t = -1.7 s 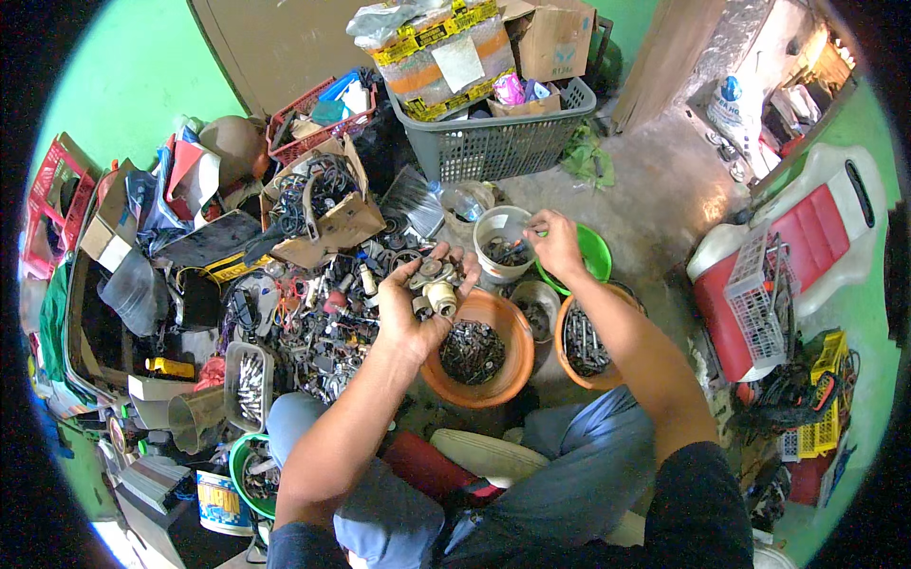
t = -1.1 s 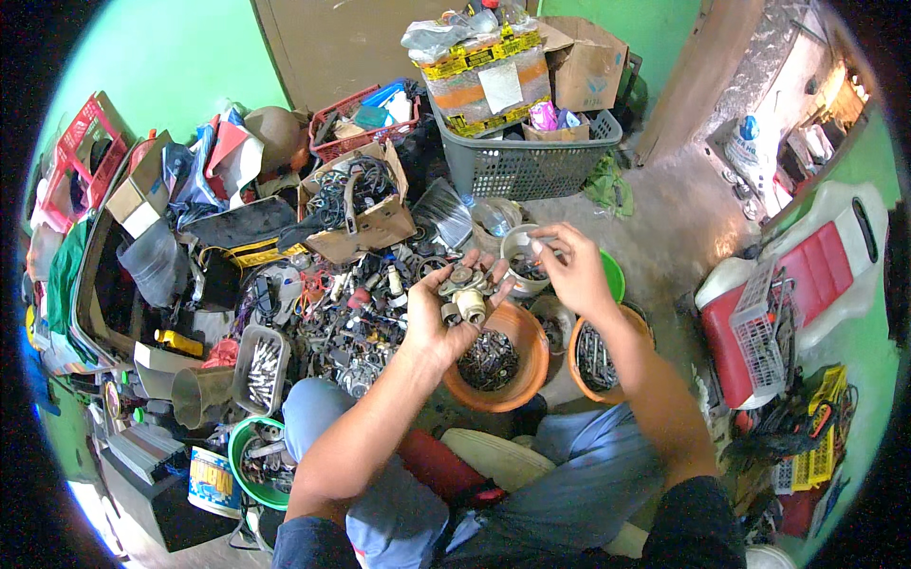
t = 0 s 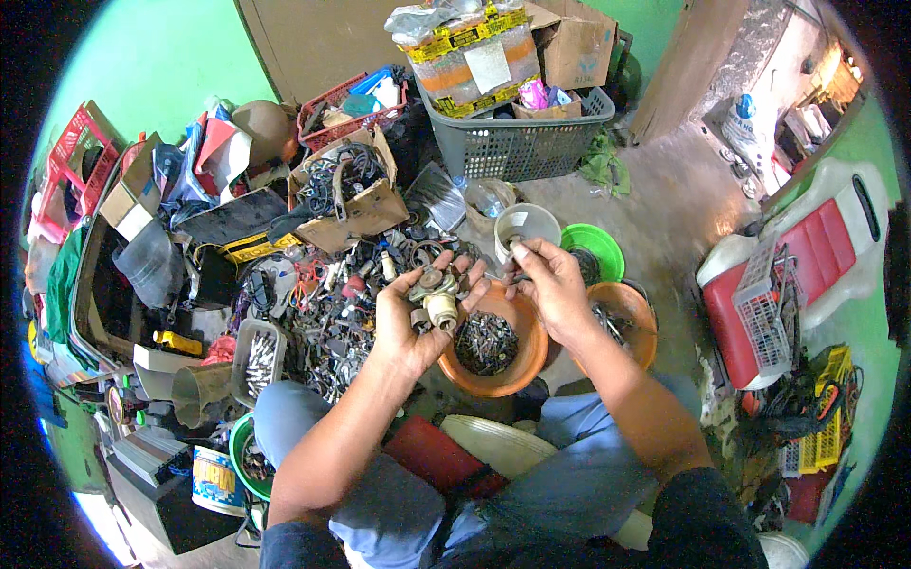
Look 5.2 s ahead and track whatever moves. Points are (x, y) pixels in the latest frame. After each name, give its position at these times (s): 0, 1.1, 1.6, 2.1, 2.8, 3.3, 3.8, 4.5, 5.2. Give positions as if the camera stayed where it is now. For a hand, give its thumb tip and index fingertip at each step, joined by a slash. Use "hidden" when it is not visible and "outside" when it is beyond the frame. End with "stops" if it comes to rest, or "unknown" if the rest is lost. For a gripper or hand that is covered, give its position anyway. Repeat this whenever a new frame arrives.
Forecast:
handful of small metal parts: (433, 292) (430, 310) (433, 310) (439, 312) (440, 314) (442, 314) (440, 313) (441, 314) (447, 314)
cream cylindrical fitting: (443, 310) (439, 329) (442, 328) (450, 329) (451, 330) (452, 331) (449, 330) (450, 332) (457, 333)
flat metal bracket: hidden (427, 308) (430, 307) (438, 308) (440, 308) (442, 309) (440, 308) (441, 309) (449, 310)
round rusty metal disc: (431, 279) (429, 298) (430, 295) (439, 300) (441, 300) (442, 300) (440, 299) (443, 301) (453, 302)
left hand: (421, 269)/(449, 253) (417, 284)/(447, 269) (421, 284)/(448, 266) (428, 286)/(461, 269) (429, 289)/(462, 270) stops
right hand: (517, 251)/(508, 254) (540, 267)/(530, 263) (517, 276)/(518, 279) (490, 311)/(487, 296) (500, 292)/(497, 283) (532, 259)/(524, 273) (554, 258)/(544, 261) (513, 280)/(514, 275) (490, 311)/(488, 298)

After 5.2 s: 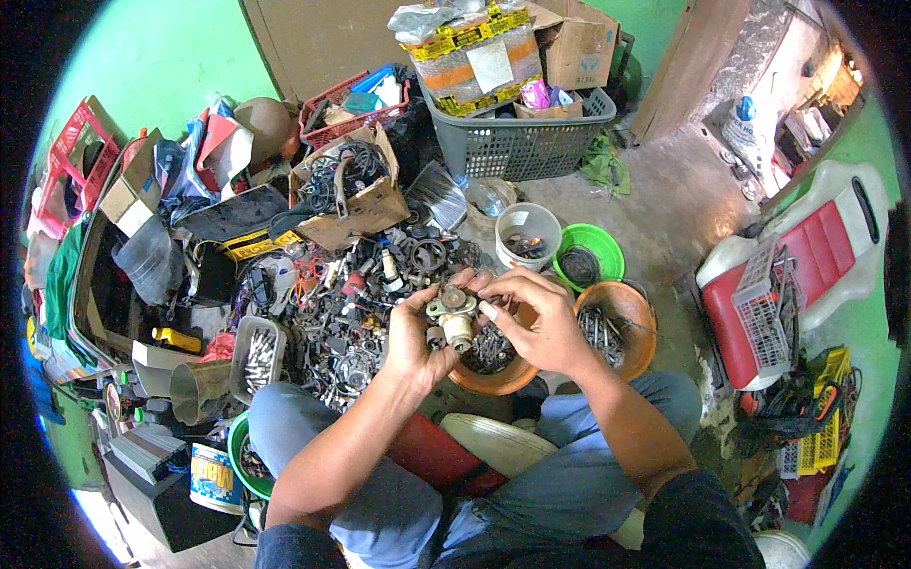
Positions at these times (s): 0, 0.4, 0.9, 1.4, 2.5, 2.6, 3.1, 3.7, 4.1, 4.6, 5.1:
handful of small metal parts: (448, 312) (475, 333) (482, 353) (480, 348) (471, 336) (470, 336) (458, 319) (479, 343) stops
cream cylindrical fitting: (458, 330) (475, 354) (478, 373) (475, 367) (468, 354) (468, 353) (464, 337) (478, 362) (480, 369) (480, 371) (474, 365)
flat metal bracket: (450, 307) (482, 334) (487, 353) (486, 346) (474, 332) (473, 332) (460, 313) (485, 340) stops
round rusty metal disc: (454, 299) (487, 326) (491, 333) (495, 339) (482, 325) (482, 324) (467, 305) hidden hidden hidden (495, 337)
left hand: (435, 285)/(470, 269) (463, 293)/(503, 296) (483, 311)/(517, 324) (476, 303)/(516, 321) (461, 294)/(503, 304) (460, 293)/(501, 302) (437, 286)/(480, 279) (464, 289)/(505, 297) (468, 290)/(511, 304) (469, 291)/(514, 310) (460, 285)/(513, 315)
right hand: (492, 308)/(490, 295) (503, 295)/(500, 287) (495, 326)/(490, 326) (538, 257)/(524, 261) (559, 258)/(544, 246) (549, 262)/(537, 251) (508, 294)/(506, 282) (497, 312)/(491, 303) (493, 329)/(486, 322) (494, 328)/(491, 325) (533, 270)/(528, 276)

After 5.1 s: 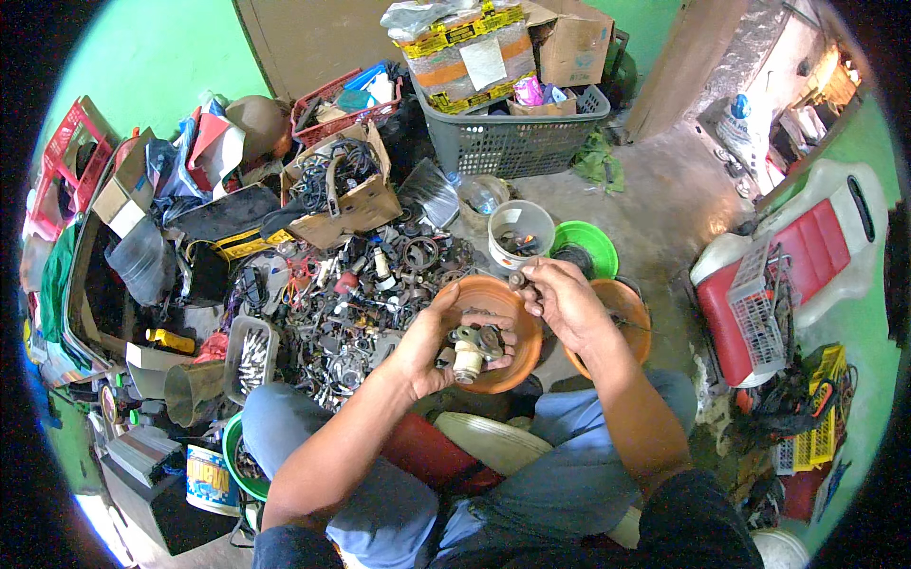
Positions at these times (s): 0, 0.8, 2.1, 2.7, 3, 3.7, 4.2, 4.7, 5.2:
handful of small metal parts: (473, 346) (469, 343) (465, 334) (473, 342) (477, 334) (475, 329) (465, 321) (468, 322) (475, 326)
cream cylindrical fitting: (467, 364) (465, 362) (476, 349) (485, 359) (483, 352) (475, 347) stops
flat metal bracket: (477, 340) (474, 340) hidden hidden hidden (481, 323) (469, 315) (474, 314) (481, 321)
small silver metal bushing: hidden hidden hidden hidden (483, 310) (545, 254) (543, 256) hidden hidden
left hand: (453, 284)/(506, 313) (453, 283)/(507, 318) (432, 281)/(491, 291) (443, 281)/(499, 299) (441, 278)/(499, 296) (427, 275)/(504, 300) (418, 273)/(492, 293) (449, 281)/(492, 287) (465, 294)/(495, 295)
right hand: (526, 268)/(521, 274) (546, 258)/(532, 244) (486, 324)/(475, 309) (477, 328)/(477, 317) (487, 306)/(480, 305) (558, 248)/(543, 252) (561, 248)/(547, 249) (577, 268)/(577, 267) (613, 297)/(615, 289)

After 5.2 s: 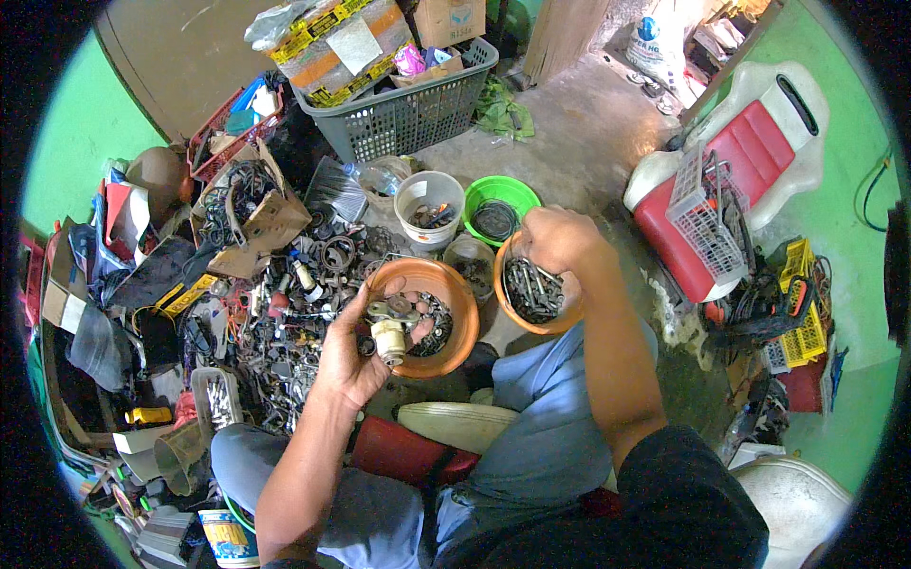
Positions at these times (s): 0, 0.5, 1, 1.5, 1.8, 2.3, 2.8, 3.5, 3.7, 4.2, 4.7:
handful of small metal parts: (387, 320) (385, 311) (379, 310) (379, 308) (381, 307) (385, 309) (380, 310) (368, 273) (371, 269) (366, 265) (374, 280)
cream cylindrical fitting: (389, 340) (388, 334) (388, 330) (385, 326) (386, 327) (388, 330) (385, 330) (374, 285) (379, 282) (374, 279) (386, 294)
flat metal bracket: (391, 313) (390, 300) hidden hidden hidden hidden (388, 299) (370, 263) (373, 258) (367, 252) (380, 263)
round rusty metal disc: hidden hidden hidden hidden hidden (393, 286) (393, 275) (436, 211) hidden hidden hidden
left hand: (367, 290)/(399, 282) (362, 285)/(394, 275) (362, 284)/(388, 274) (366, 282)/(387, 276) (369, 284)/(391, 280) (369, 284)/(394, 281) (362, 280)/(391, 277) (341, 253)/(363, 246) (345, 250)/(367, 243) (342, 247)/(366, 235) (355, 257)/(376, 244)
right hand: (532, 248)/(533, 239) (443, 265)/(440, 253) (404, 310)/(390, 280) (407, 304)/(390, 284) (403, 301)/(383, 283) (405, 283)/(388, 270) (402, 266)/(387, 261) (438, 209)/(443, 204) (442, 208)/(445, 206) (427, 192)/(425, 192) (400, 277)/(392, 252)

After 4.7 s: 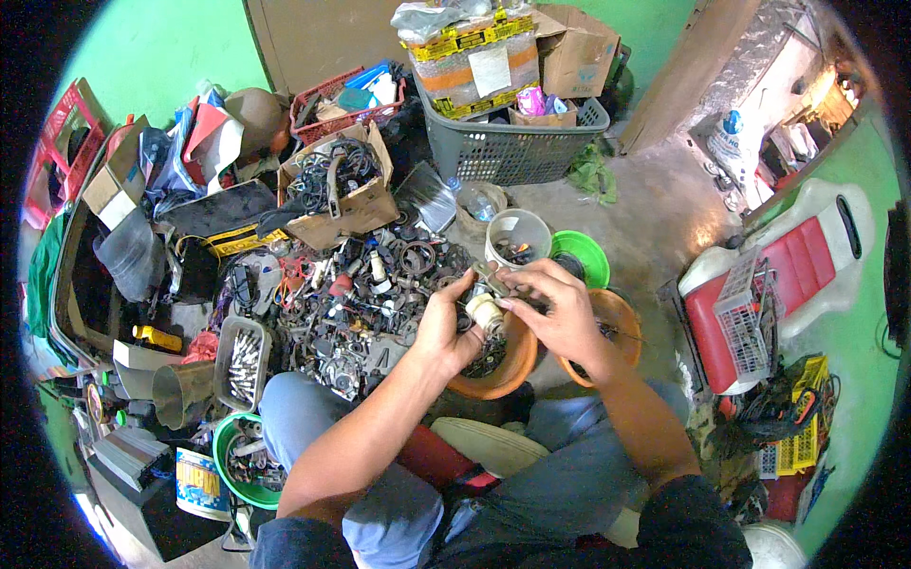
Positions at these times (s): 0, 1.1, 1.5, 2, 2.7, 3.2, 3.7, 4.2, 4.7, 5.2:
handful of small metal parts: (478, 296) (472, 301) (469, 298) (460, 289) (460, 284) (457, 285) (467, 303) (468, 297) (465, 294) (461, 287)
cream cylindrical fitting: (485, 312) (478, 318) (475, 316) (467, 303) (469, 300) (467, 302) (475, 323) (530, 273) (540, 275) (532, 271)
flat metal bracket: (492, 283) (511, 268) (511, 274) (536, 237) hidden hidden hidden hidden hidden hidden
left hand: (468, 270)/(490, 265) (468, 276)/(487, 273) (463, 272)/(485, 268) (449, 272)/(472, 262) (448, 271)/(471, 257) (449, 275)/(473, 260) (454, 293)/(476, 282) (456, 283)/(482, 268) (455, 278)/(483, 264) (446, 271)/(474, 254)
right hand: (511, 302)/(511, 278) (535, 270)/(522, 270) (539, 268)/(523, 269) (559, 238)/(547, 237) (531, 247)/(526, 243) (492, 306)/(486, 262) (491, 351)/(484, 306) (521, 301)/(537, 261) (537, 290)/(552, 259) (530, 297)/(552, 255)

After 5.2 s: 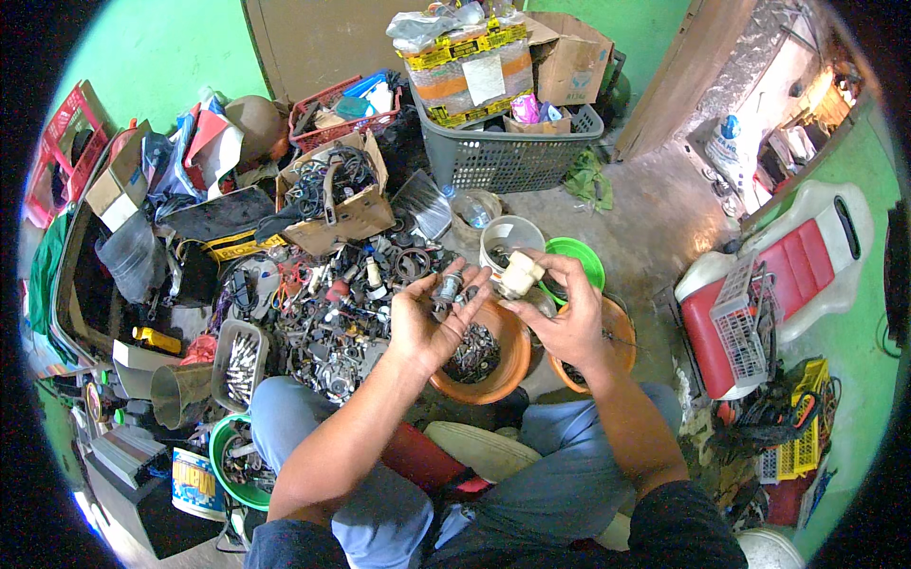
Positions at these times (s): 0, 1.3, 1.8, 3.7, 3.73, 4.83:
handful of small metal parts: (450, 292) (432, 295) (434, 292) (455, 317) (455, 317) (448, 308)
left hand: (435, 276)/(463, 260) (422, 280)/(443, 265) (424, 278)/(445, 260) (446, 295)/(470, 281) (445, 295)/(470, 281) (437, 289)/(461, 275)
right hand: (516, 301)/(537, 258) (524, 264)/(523, 269) (515, 241)/(507, 230) (486, 326)/(483, 314) (486, 325)/(483, 314) (518, 293)/(522, 285)

